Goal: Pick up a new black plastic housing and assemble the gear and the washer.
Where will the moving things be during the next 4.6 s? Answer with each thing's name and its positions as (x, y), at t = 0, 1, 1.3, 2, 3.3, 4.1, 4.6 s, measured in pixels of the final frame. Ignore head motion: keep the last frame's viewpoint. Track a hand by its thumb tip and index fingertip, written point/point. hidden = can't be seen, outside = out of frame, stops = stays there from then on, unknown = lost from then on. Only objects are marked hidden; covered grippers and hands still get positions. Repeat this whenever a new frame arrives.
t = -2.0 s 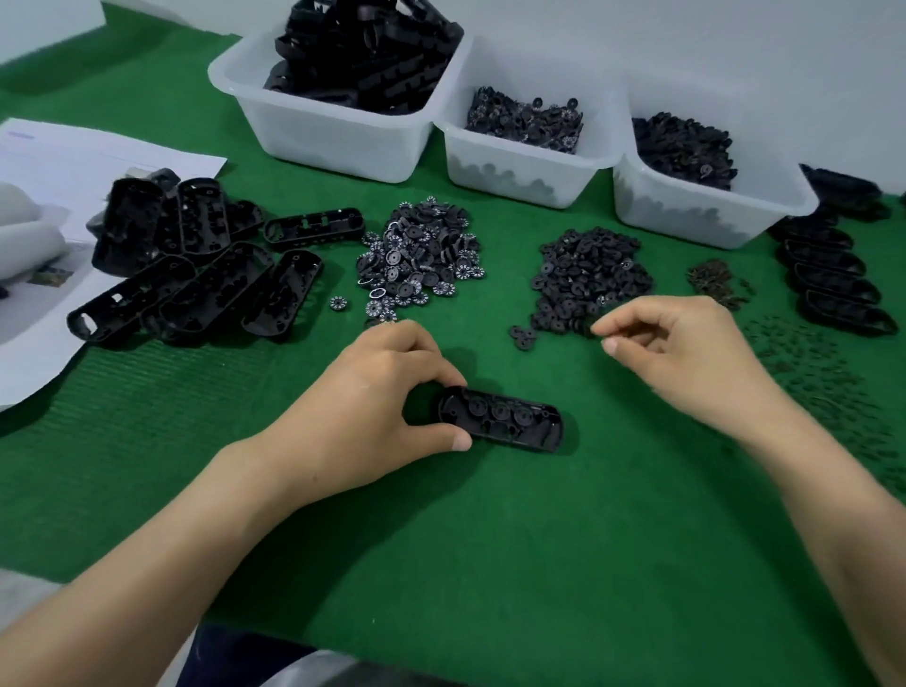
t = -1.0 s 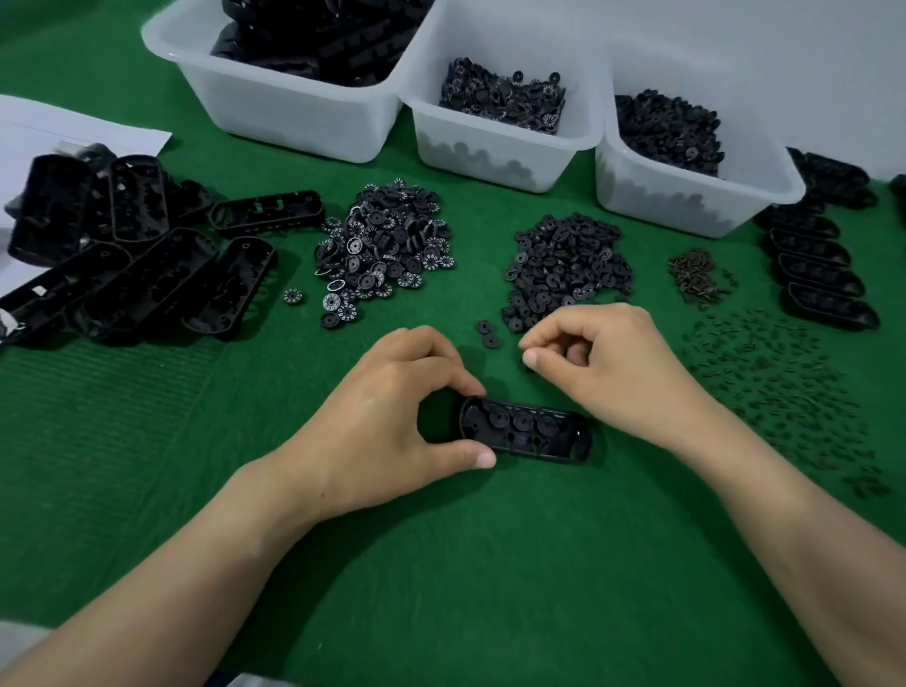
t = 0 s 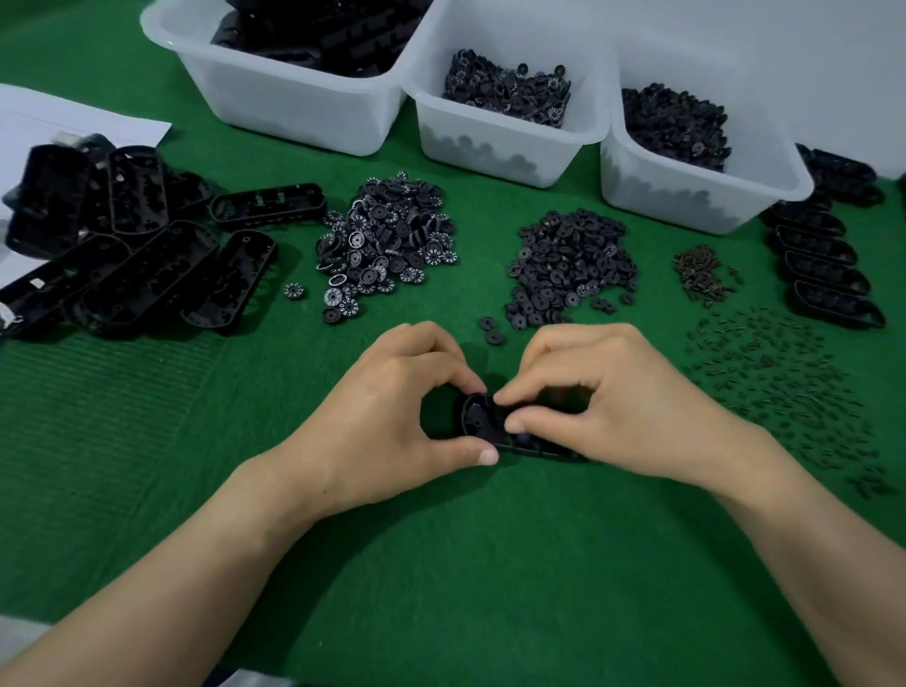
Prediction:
black oval plastic housing: (527, 426) (526, 428) (526, 426) (525, 426) (717, 538) (792, 560) (788, 558)
small black washer: (495, 339) (526, 416) (523, 417) (523, 417) hidden hidden hidden
small black washer: (487, 323) (487, 323) (487, 323) (551, 420) hidden hidden hidden
tiny metal spring: hidden hidden hidden hidden hidden (776, 491) (763, 535)
left hand: (504, 458)/(487, 402) (502, 454)/(486, 400) (502, 454)/(487, 401) (505, 451)/(488, 398) (711, 568)/(683, 481) (788, 601)/(750, 516) (789, 603)/(739, 514)
right hand: (501, 416)/(489, 397) (533, 420)/(519, 405) (525, 396)/(505, 372) (562, 417)/(544, 402) (838, 450)/(844, 438) (770, 495)/(777, 499) (767, 540)/(771, 546)

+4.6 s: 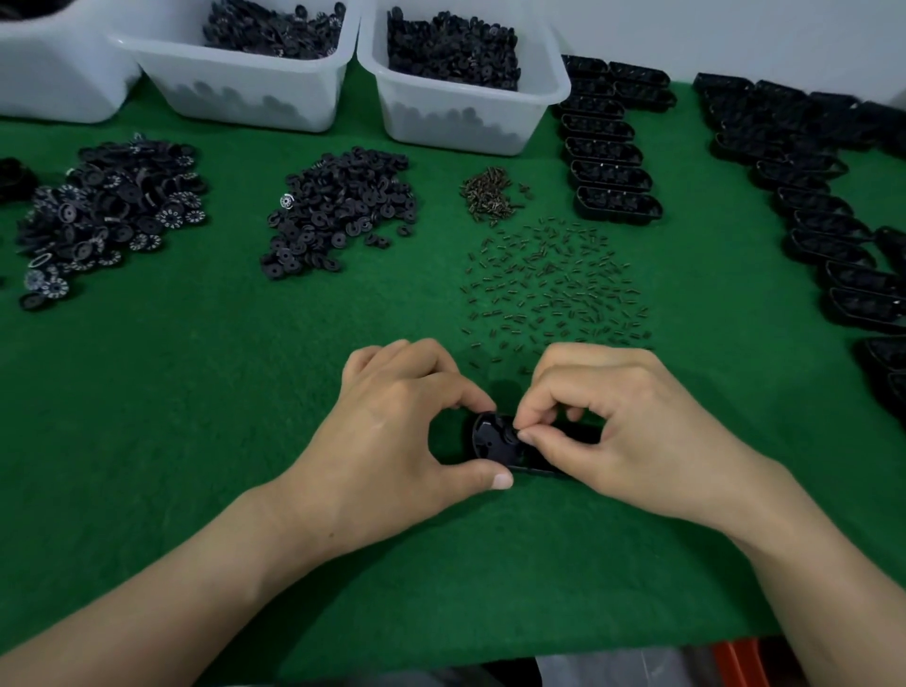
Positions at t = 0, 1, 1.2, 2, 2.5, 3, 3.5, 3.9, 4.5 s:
tiny metal spring: hidden hidden hidden (518, 383) (516, 366) (529, 342) (543, 427) (540, 430) hidden
tiny metal spring: hidden hidden hidden hidden hidden (523, 342) (495, 415) (494, 416) (542, 400)
left hand: (525, 488)/(499, 416) (523, 482)/(498, 417) (521, 482)/(499, 417) (523, 481)/(499, 416) (528, 384)/(511, 359) (531, 351)/(529, 356) (499, 420)/(501, 418) (499, 420)/(496, 419) (550, 409)/(544, 415)
right hand: (521, 434)/(520, 439) (536, 412)/(513, 401) (529, 370)/(527, 363) (520, 389)/(519, 391) (515, 366)/(517, 372) (517, 342)/(527, 346) (547, 428)/(550, 433) (546, 431)/(547, 435) (547, 387)/(527, 362)

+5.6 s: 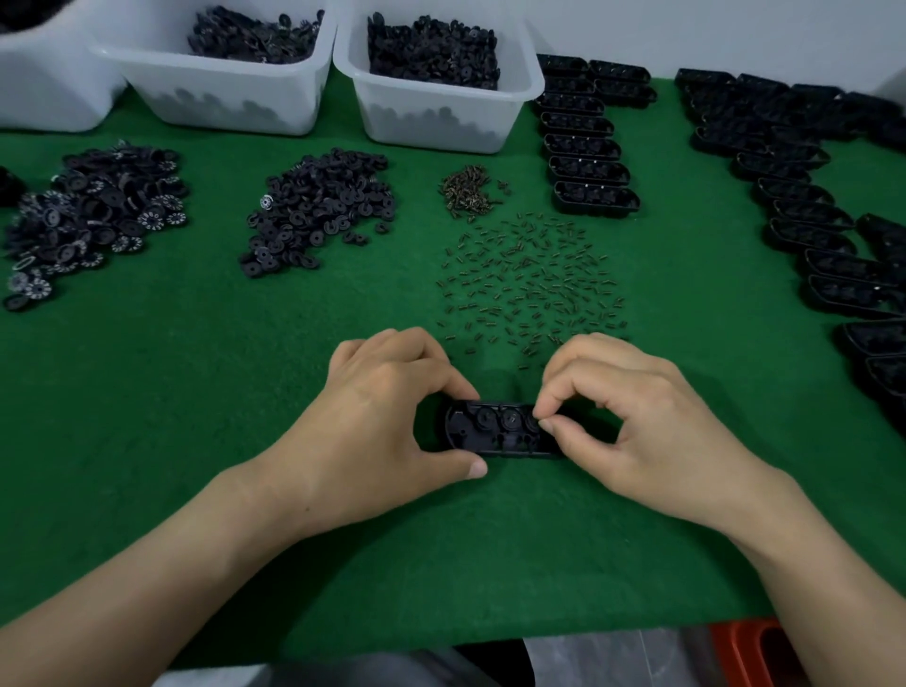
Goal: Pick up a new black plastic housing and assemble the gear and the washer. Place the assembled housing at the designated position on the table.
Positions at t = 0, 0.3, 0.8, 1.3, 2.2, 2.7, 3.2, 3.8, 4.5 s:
black oval plastic housing: (514, 429) (514, 429) (512, 430) (515, 429) (710, 156) (662, 110) (653, 93) (661, 36) hidden
left hand: (496, 470)/(488, 406) (493, 473)/(486, 409) (493, 471)/(486, 410) (496, 467)/(489, 405) (694, 176)/(664, 129) (656, 154)/(638, 119) (656, 147)/(637, 105) (397, 215)/(413, 211) outside
right hand: (541, 419)/(543, 418) (548, 413)/(549, 412) (548, 415)/(532, 415) (557, 424)/(552, 414) (711, 200)/(718, 185) (667, 137)/(659, 142) (661, 117)/(654, 118) (420, 210)/(413, 199) outside

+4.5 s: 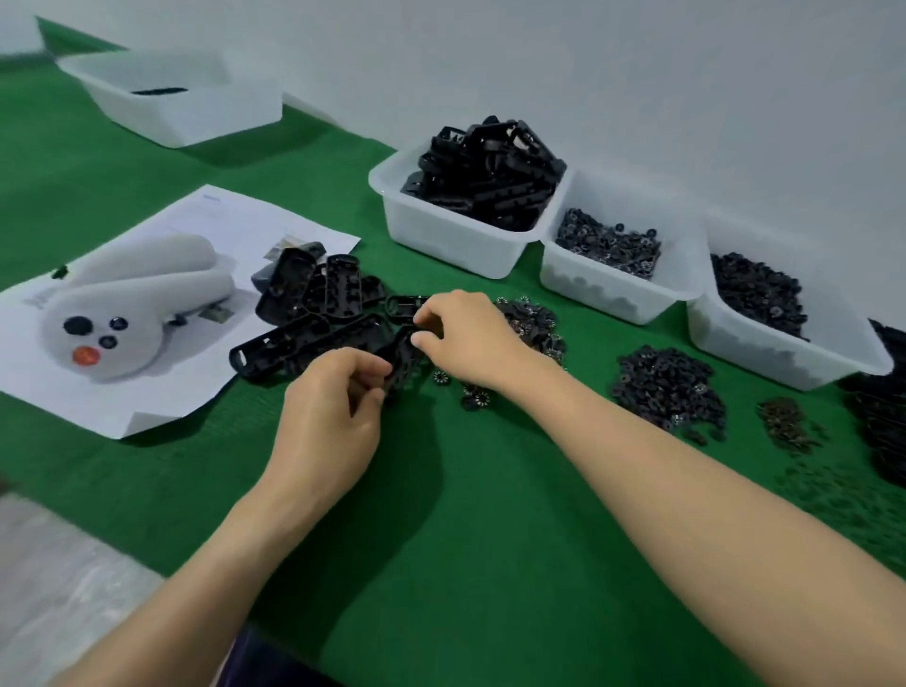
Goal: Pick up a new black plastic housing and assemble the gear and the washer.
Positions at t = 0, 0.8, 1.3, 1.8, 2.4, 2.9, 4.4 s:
black oval plastic housing: (401, 357) (452, 472) (456, 460) (455, 458) (458, 460) stops
small black gear wheel: hidden (473, 399) (489, 419) (450, 455) stops
small black gear wheel: hidden hidden (459, 408) (459, 408) (459, 408) (482, 456) (473, 461)
left hand: (373, 386)/(391, 369) (461, 487)/(482, 390) (453, 496)/(452, 428) (454, 494)/(451, 441) stops
right hand: (414, 331)/(415, 320) (471, 404)/(477, 404) (487, 429)/(483, 415) (453, 455)/(438, 444) (470, 406)/(465, 394) (488, 459)/(480, 451) (472, 415)/(472, 409)

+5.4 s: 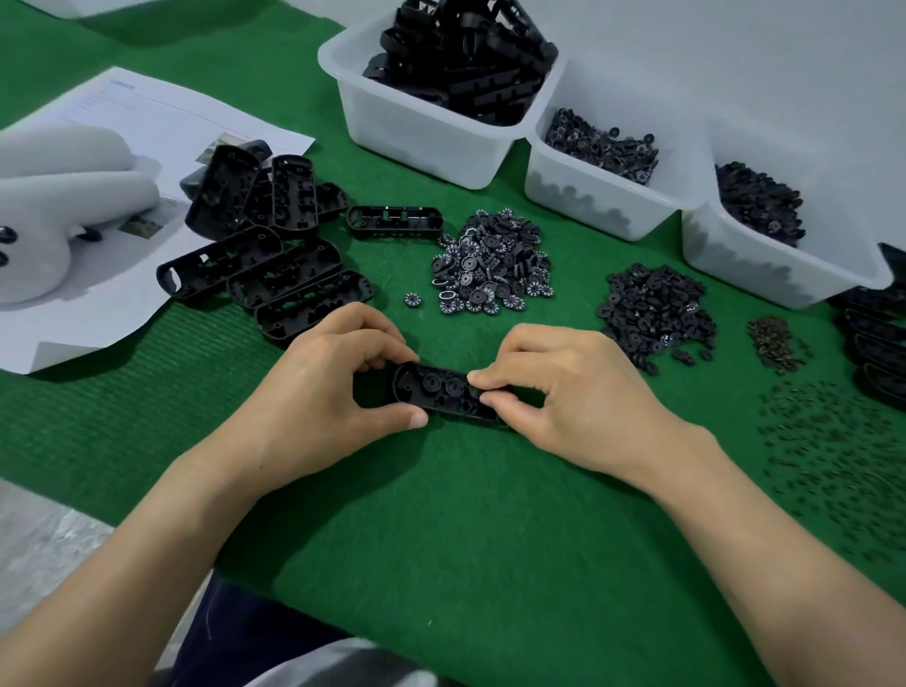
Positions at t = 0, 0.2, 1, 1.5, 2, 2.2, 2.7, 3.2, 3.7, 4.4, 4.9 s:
black oval plastic housing: (454, 395) (455, 395) (644, 451) stops
small black washer: hidden hidden (653, 366) (660, 407) (624, 429) (622, 431) (622, 431) hidden hidden hidden hidden
small black washer: hidden hidden hidden hidden hidden (626, 360) (618, 387) (647, 432) (644, 439) hidden hidden
small black washer: hidden hidden hidden hidden hidden hidden hidden hidden hidden (611, 373) (625, 387)
left hand: (430, 420)/(427, 368) (432, 420)/(428, 370) (628, 468)/(615, 416) (629, 470)/(615, 411) (631, 469)/(613, 414) (628, 469)/(611, 414) (624, 468)/(610, 412) stops
right hand: (481, 397)/(468, 383) (498, 377)/(480, 373) (645, 370)/(653, 355) (659, 415)/(656, 404) (623, 441)/(612, 429) (628, 366)/(612, 344) (631, 396)/(626, 380) (647, 441)/(640, 431) (654, 433)/(638, 406) (607, 364)/(607, 373) (638, 388)/(623, 376)

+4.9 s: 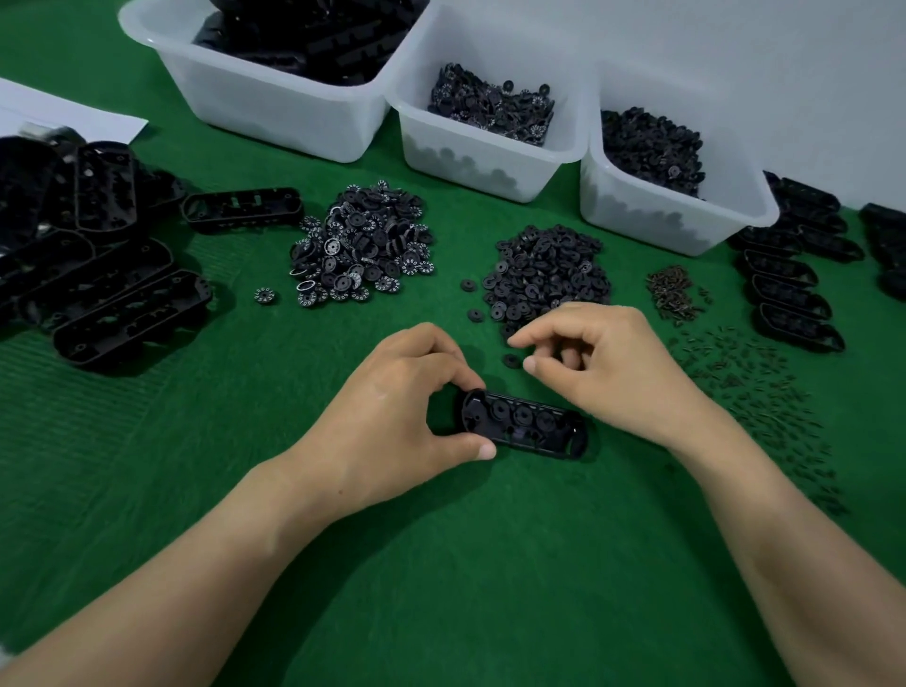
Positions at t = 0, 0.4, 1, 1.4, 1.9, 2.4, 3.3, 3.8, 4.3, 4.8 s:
black oval plastic housing: (525, 424) (526, 425) (525, 425) (525, 425) (537, 445) (749, 571) (818, 591) (811, 588) stops
small black washer: (511, 361) (556, 385) (549, 420) (548, 421) hidden hidden hidden hidden hidden hidden
tiny metal spring: hidden hidden hidden hidden hidden hidden (844, 517) (771, 559) (770, 559) hidden
left hand: (501, 448)/(488, 393) (501, 448)/(490, 393) (502, 449)/(488, 395) (502, 451)/(490, 396) (512, 469)/(507, 407) (739, 598)/(714, 512) (816, 629)/(761, 535) (795, 620)/(755, 543) (795, 620)/(753, 543) (785, 617)/(753, 544)
right hand: (524, 361)/(507, 350) (551, 397)/(549, 386) (545, 433)/(541, 421) (564, 418)/(545, 404) (631, 407)/(610, 408) (848, 484)/(865, 478) (839, 516)/(854, 534) (770, 563)/(776, 565) (768, 563)/(771, 561) (789, 558)/(787, 544)

